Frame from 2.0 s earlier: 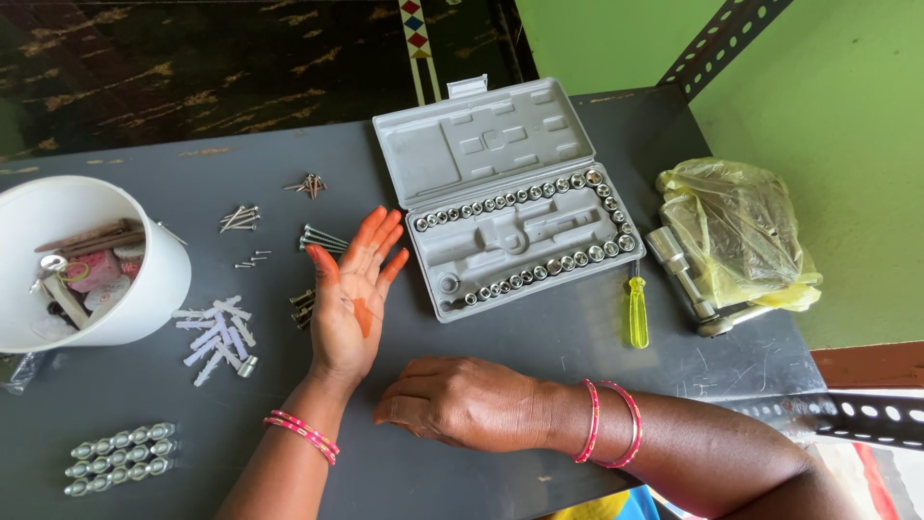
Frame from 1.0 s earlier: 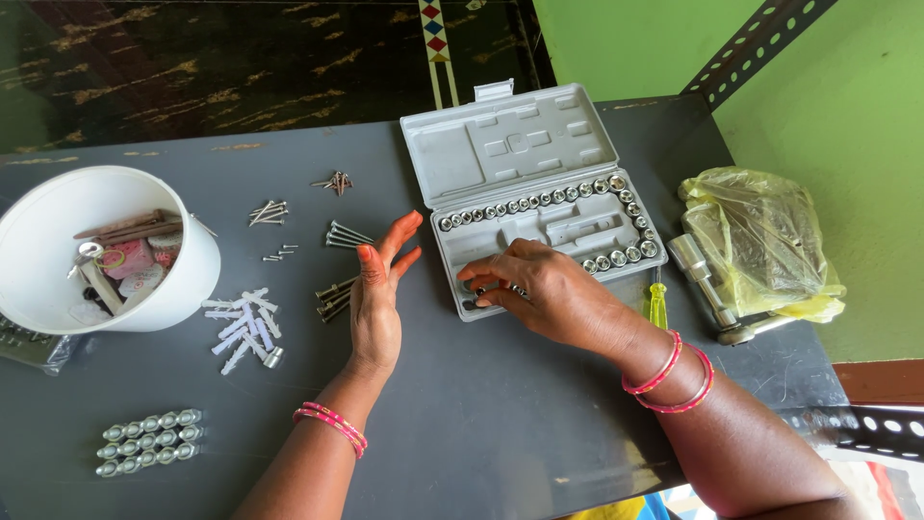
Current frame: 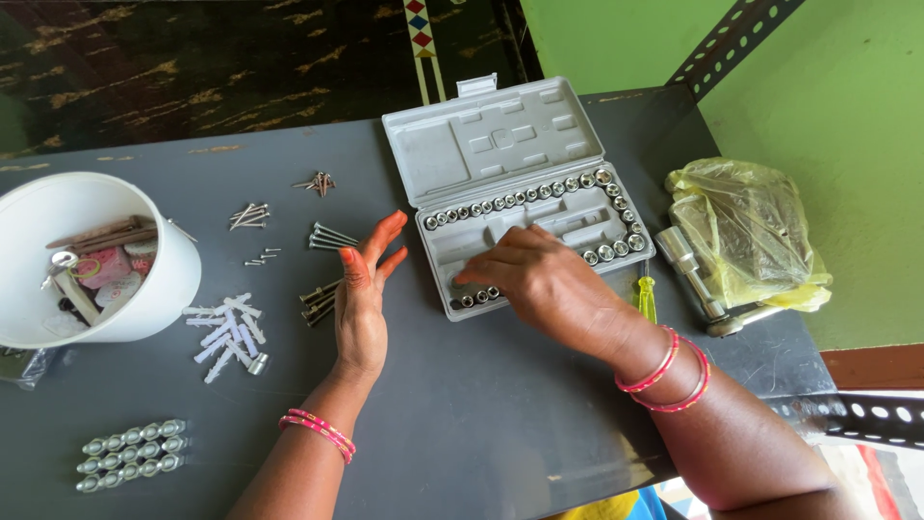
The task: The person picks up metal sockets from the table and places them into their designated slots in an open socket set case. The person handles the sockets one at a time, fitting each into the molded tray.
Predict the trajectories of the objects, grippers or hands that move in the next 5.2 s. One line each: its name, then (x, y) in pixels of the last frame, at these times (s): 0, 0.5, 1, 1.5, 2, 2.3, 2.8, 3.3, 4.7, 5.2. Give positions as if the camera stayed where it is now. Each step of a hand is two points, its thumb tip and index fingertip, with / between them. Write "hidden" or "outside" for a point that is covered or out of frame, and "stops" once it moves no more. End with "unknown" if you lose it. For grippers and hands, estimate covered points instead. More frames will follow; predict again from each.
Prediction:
left hand: (340, 255)/(397, 213) (338, 255)/(396, 213) (341, 256)/(397, 214) (453, 281)/(443, 238) (473, 300)/(449, 238) (452, 283)/(438, 237) (436, 275)/(432, 240) (435, 277)/(432, 240) (440, 278)/(435, 241) (427, 275)/(426, 241)
right hand: (504, 293)/(466, 281) (502, 290)/(479, 286) (507, 289)/(484, 283) (698, 157)/(698, 143) (670, 185)/(669, 171) (671, 190)/(668, 176) (665, 210)/(641, 203) (652, 213)/(633, 211) (563, 276)/(555, 257) (509, 289)/(494, 256)

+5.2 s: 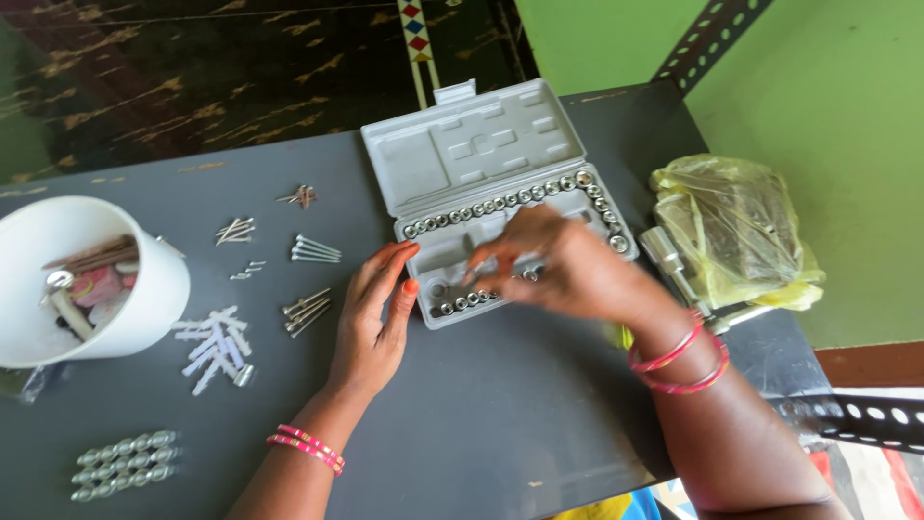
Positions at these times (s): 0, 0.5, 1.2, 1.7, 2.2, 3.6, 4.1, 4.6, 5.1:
medium chrome socket: hidden hidden hidden hidden hidden (634, 165) (623, 165) (579, 185) (575, 183)
shiny chrome socket: hidden hidden hidden hidden hidden (574, 193) (561, 186) (546, 178) (531, 199)
left hand: (413, 281)/(413, 247) (403, 276)/(410, 245) (444, 313)/(436, 288) (445, 310)/(432, 295) (429, 294)/(427, 290) (571, 198)/(565, 188) (577, 199)/(575, 191) (546, 179)/(540, 175) (525, 202)/(520, 194)
right hand: (494, 293)/(477, 261) (443, 330)/(431, 300) (459, 319)/(450, 300) (456, 322)/(450, 300) (445, 326)/(440, 297) (637, 175)/(647, 162) (621, 175)/(633, 156) (581, 195)/(586, 175) (616, 176)/(617, 165)

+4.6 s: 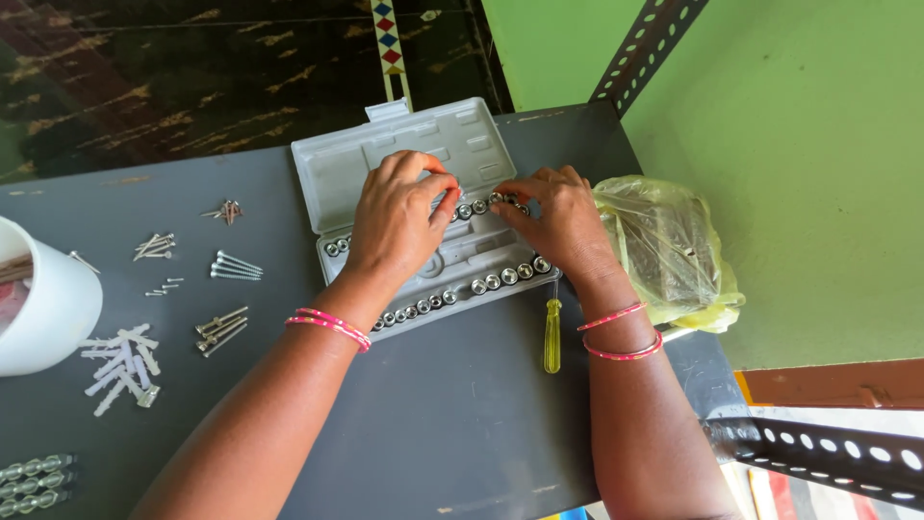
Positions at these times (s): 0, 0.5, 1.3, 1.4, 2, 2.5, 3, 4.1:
shiny chrome socket: (456, 191) (432, 212) (347, 272) (348, 274) (352, 277) (358, 281) (351, 285) (374, 278)
short chrome socket: hidden hidden hidden hidden (552, 221) (537, 220) (549, 163) (552, 233)
left hand: (455, 192)/(450, 188) (426, 216)/(421, 207) (340, 280)/(330, 270) (340, 280)/(333, 270) (346, 283)/(337, 276) (348, 283)/(345, 277) (350, 285)/(334, 275) (381, 289)/(368, 259)
right hand: (492, 208)/(498, 189) (528, 190)/(530, 179) (538, 245)/(555, 232) (548, 236)/(564, 225) (558, 226)/(564, 208) (542, 226)/(541, 208) (571, 161)/(554, 156) (555, 241)/(554, 226)

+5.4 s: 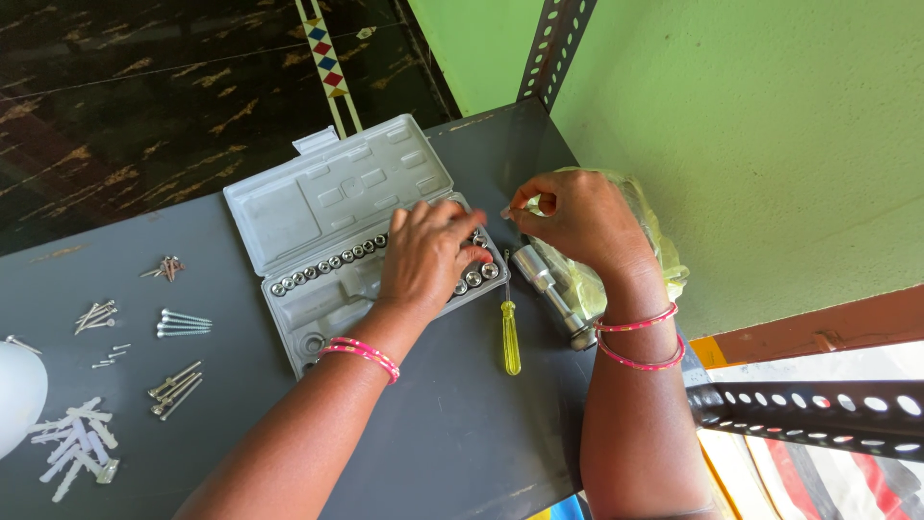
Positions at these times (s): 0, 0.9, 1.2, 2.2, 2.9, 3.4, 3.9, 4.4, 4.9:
short chrome socket: (507, 214) (505, 230) (502, 229) (487, 200) (495, 237) (498, 249) (495, 251) (495, 246) (482, 230)
left hand: (491, 255)/(482, 221) (470, 244)/(478, 246) (462, 238)/(472, 231) (433, 224)/(439, 218) (417, 221)/(424, 212) (416, 225)/(422, 218) (418, 233)/(425, 227) (420, 233)/(427, 230) (395, 197)/(393, 191)
right hand: (520, 223)/(520, 205) (512, 237)/(516, 221) (512, 237)/(513, 219) (490, 203)/(504, 199) (501, 245)/(499, 227) (504, 254)/(506, 239) (505, 252)/(504, 239) (505, 250)/(504, 236) (491, 235)/(493, 224)

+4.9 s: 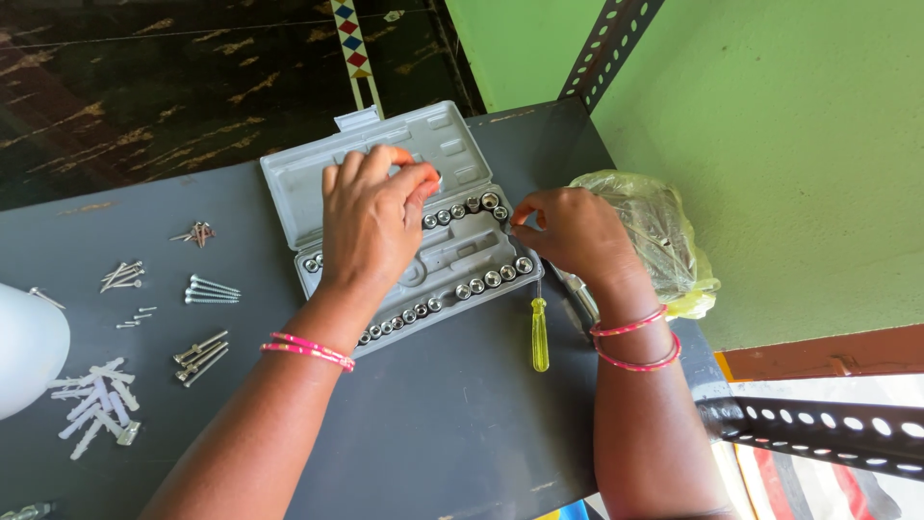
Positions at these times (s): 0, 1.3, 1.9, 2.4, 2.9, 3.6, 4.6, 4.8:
narrow chrome socket: hidden hidden (513, 174) (526, 172) (520, 229) (516, 237) (522, 233) (511, 221)
left hand: (432, 186)/(431, 179) (444, 203)/(445, 201) (465, 197)/(470, 195) (447, 202)/(472, 191) (431, 230)/(438, 218) (339, 289)/(342, 279) (268, 322)/(273, 309) (271, 324)/(275, 311)
right hand: (520, 232)/(522, 222) (478, 212)/(479, 201) (521, 189)/(521, 174) (532, 187)/(538, 171) (530, 235)/(529, 221) (528, 249)/(528, 224) (523, 244)/(529, 222) (512, 232)/(521, 210)

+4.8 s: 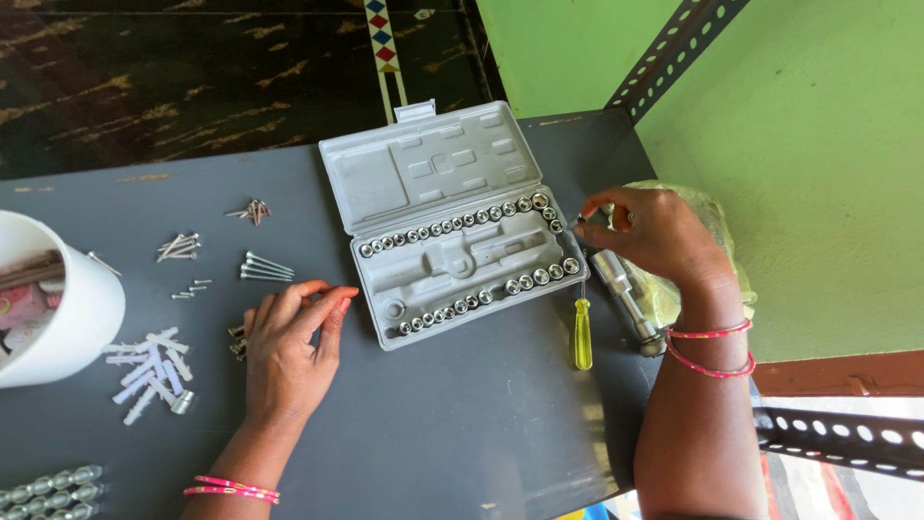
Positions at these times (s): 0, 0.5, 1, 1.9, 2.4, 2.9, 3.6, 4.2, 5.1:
narrow chrome socket: (579, 221) (421, 300) (381, 326) (484, 219) (503, 216) (519, 207) (526, 202) (495, 293) (482, 300)
left hand: (346, 305)/(350, 292) (354, 310)/(357, 297) (357, 314)/(359, 299) (378, 322)/(374, 306) (371, 316)/(371, 302) (421, 265)/(421, 249) (442, 249)/(443, 234) (385, 297)/(386, 283) (384, 315)/(375, 300)
right hand: (581, 231)/(589, 211) (442, 324)/(430, 292) (405, 345)/(392, 313) (491, 232)/(501, 211) (506, 230)/(514, 209) (517, 218)/(526, 199) (523, 213)/(531, 194) (512, 304)/(499, 282) (551, 221)/(534, 210)

